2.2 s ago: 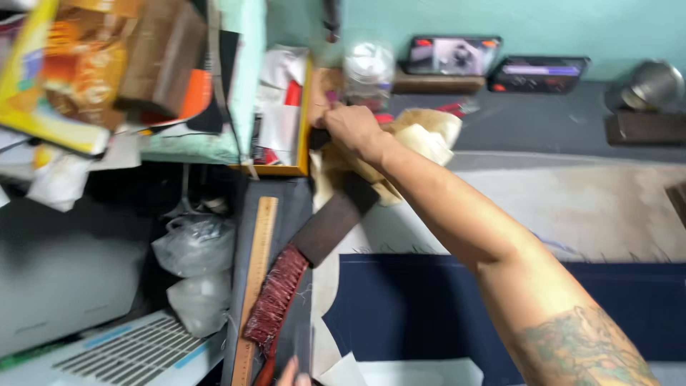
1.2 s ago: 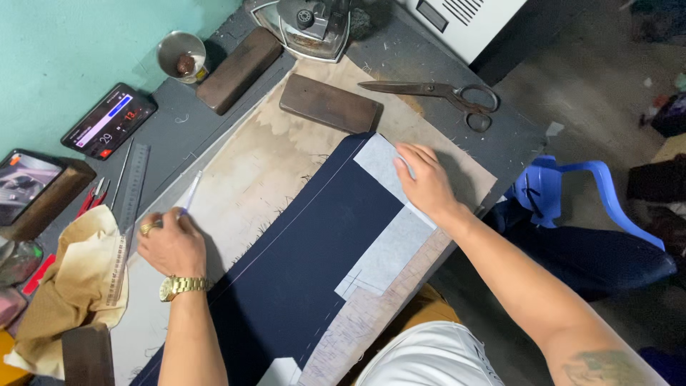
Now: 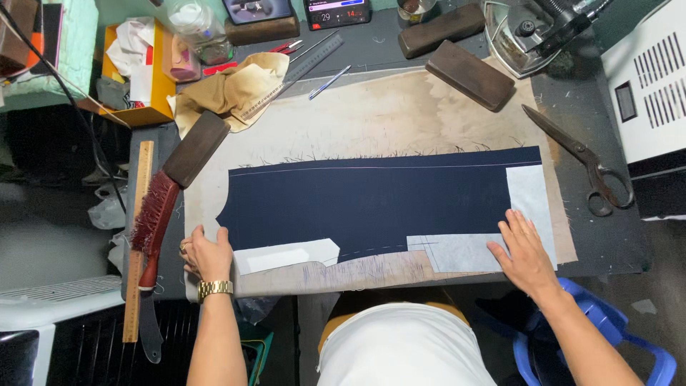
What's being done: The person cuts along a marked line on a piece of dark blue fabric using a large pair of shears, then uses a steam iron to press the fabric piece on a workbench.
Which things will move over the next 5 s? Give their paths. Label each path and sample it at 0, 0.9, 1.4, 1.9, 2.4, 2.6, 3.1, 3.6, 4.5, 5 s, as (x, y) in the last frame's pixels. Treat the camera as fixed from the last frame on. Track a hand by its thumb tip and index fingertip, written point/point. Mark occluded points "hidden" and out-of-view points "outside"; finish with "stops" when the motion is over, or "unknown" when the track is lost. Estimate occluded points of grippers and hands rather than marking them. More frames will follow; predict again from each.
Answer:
dark blue fabric piece with white interfacing: (375, 209) (309, 218) (303, 226) (320, 225) (341, 246) (337, 245) (347, 246) (354, 249) stops
large metal shears: (584, 155) (584, 155) (572, 156) (573, 151) (593, 213) (614, 226) (602, 235) (580, 225) (574, 226) (557, 221)
left hand: (223, 229)/(201, 228) (316, 231)/(305, 218) (470, 271)/(452, 252) (488, 272)/(480, 269) (484, 258)/(472, 249) (571, 257)/(562, 252) (530, 236)/(515, 235) (524, 234)/(524, 234) stops
right hand: (487, 243)/(498, 222) (484, 227)/(482, 215) (588, 199)/(585, 183) (588, 186)/(589, 156) (628, 236)/(624, 239) (655, 246)/(651, 250) (653, 245)/(635, 259) (638, 243)/(620, 243) (633, 249)/(637, 241) (609, 245)/(600, 241)

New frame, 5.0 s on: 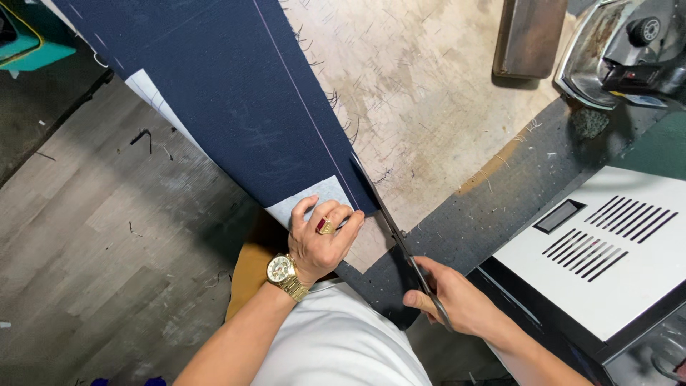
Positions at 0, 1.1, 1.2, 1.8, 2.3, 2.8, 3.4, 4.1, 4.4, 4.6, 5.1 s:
dark blue fabric piece with white interfacing: (209, 48) (206, 47) (205, 44) (206, 43) (192, 37) (159, 0) (167, 11) (173, 12) stops
large metal shears: (398, 236) (387, 216) (388, 217) (375, 195) (375, 194) (371, 190) (357, 174) (349, 151) (345, 146) (344, 146) (331, 117)
left hand: (358, 213)/(362, 214) (353, 214)/(360, 213) (352, 213)/(360, 213) (345, 218)/(356, 216) (316, 197)/(325, 199) (317, 139)/(314, 132) (319, 141)/(320, 134) (316, 138)/(319, 130) (317, 141)/(319, 133) (315, 138)/(318, 132) (299, 133)/(307, 132)
right hand: (401, 296)/(402, 283) (383, 274)/(386, 258) (382, 275)/(389, 260) (369, 256)/(372, 232) (376, 252)/(385, 245) (371, 248)/(370, 233) (348, 230)/(357, 218) (341, 207)/(348, 197) (333, 203)/(345, 191) (332, 203)/(348, 196) (318, 182)/(337, 174)

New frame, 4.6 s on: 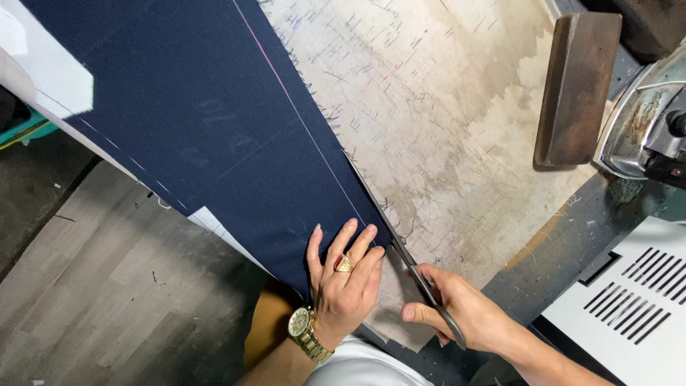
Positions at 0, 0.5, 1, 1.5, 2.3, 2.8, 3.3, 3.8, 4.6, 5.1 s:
dark blue fabric piece with white interfacing: (230, 155) (234, 153) (222, 149) (217, 143) (216, 144) (216, 144) (220, 141) (184, 103) (173, 85) (170, 78)
large metal shears: (398, 242) (383, 215) (382, 218) (386, 217) (363, 192) (358, 173) (349, 161) (351, 155) (328, 125) (314, 94)
left hand: (380, 256)/(383, 250) (367, 258)/(374, 254) (342, 258)/(353, 255) (340, 191)/(331, 172) (328, 194)/(334, 181) (322, 191)/(331, 179) (320, 190)/(330, 177) (315, 149)/(259, 66) (277, 99)/(280, 78) (277, 99)/(279, 71)
right hand: (399, 312)/(405, 289) (383, 292)/(393, 270) (386, 289)/(395, 273) (395, 285)/(390, 266) (357, 260)/(365, 244) (353, 243)/(361, 219) (344, 228)/(360, 220) (354, 220)/(358, 206) (316, 191)/(335, 188) (304, 160)/(324, 162)

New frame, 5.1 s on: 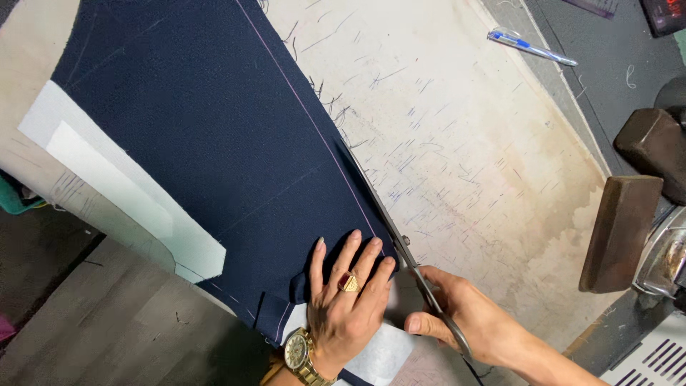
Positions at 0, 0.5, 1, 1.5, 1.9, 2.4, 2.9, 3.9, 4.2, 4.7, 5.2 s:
dark blue fabric piece with white interfacing: (295, 257) (295, 257) (297, 257) (276, 245) (266, 237) (268, 238) (261, 235) (261, 231) (259, 227) stops
large metal shears: (401, 244) (401, 240) (388, 214) (391, 213) (370, 188) (372, 186) (351, 151) (368, 163) (337, 118) (336, 114) (325, 95)
left hand: (387, 277)/(392, 257) (388, 276)/(391, 257) (383, 280)/(390, 268) (366, 215)/(338, 177) (339, 205)/(346, 189) (341, 205)/(347, 190) (333, 204)/(347, 193) (322, 213)/(341, 195) (330, 210)/(341, 187) (331, 208)/(343, 189) (331, 210)/(343, 196)
right hand: (406, 324)/(408, 304) (410, 318)/(415, 302) (386, 290)/(408, 280) (403, 288)/(395, 267) (373, 264)/(370, 245) (373, 261)/(385, 252) (347, 227)/(366, 223) (373, 243)/(374, 228) (336, 195)/(346, 193) (329, 192)/(349, 189) (321, 175)/(345, 175)

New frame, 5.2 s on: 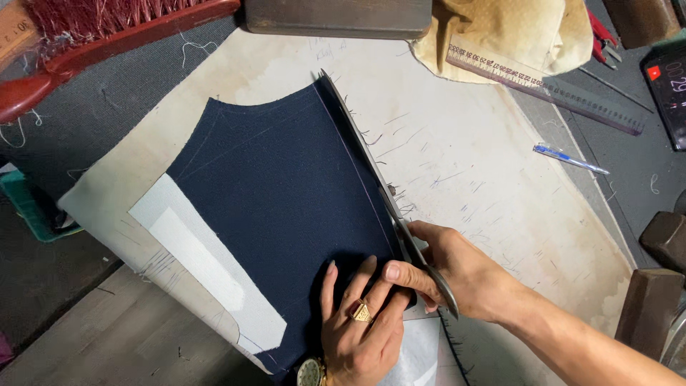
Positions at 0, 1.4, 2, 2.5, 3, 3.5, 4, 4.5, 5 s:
dark blue fabric piece with white interfacing: (313, 300) (327, 283) (327, 283) (327, 283) (319, 294) (309, 271) stops
large metal shears: (388, 195) hidden outside outside (453, 315) (413, 245) (398, 230) (395, 229) (391, 213)
thin dark blue fabric strip: hidden (462, 362) (448, 330) hidden hidden hidden hidden hidden hidden
left hand: (394, 308)/(404, 294) outside (429, 304)/(425, 304) (124, 364)/(107, 341) (386, 218)/(359, 210) (375, 216)/(367, 217) stops

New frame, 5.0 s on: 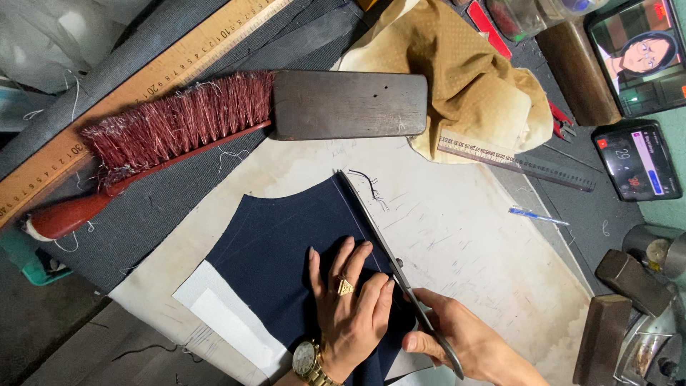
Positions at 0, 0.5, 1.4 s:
dark blue fabric piece with white interfacing: (327, 316) (326, 317) (362, 363)
large metal shears: (397, 266) (407, 266) outside
left hand: (391, 280)/(385, 277) (394, 280)/(385, 270) outside
right hand: (407, 343)/(395, 308) (412, 344)/(406, 322) outside

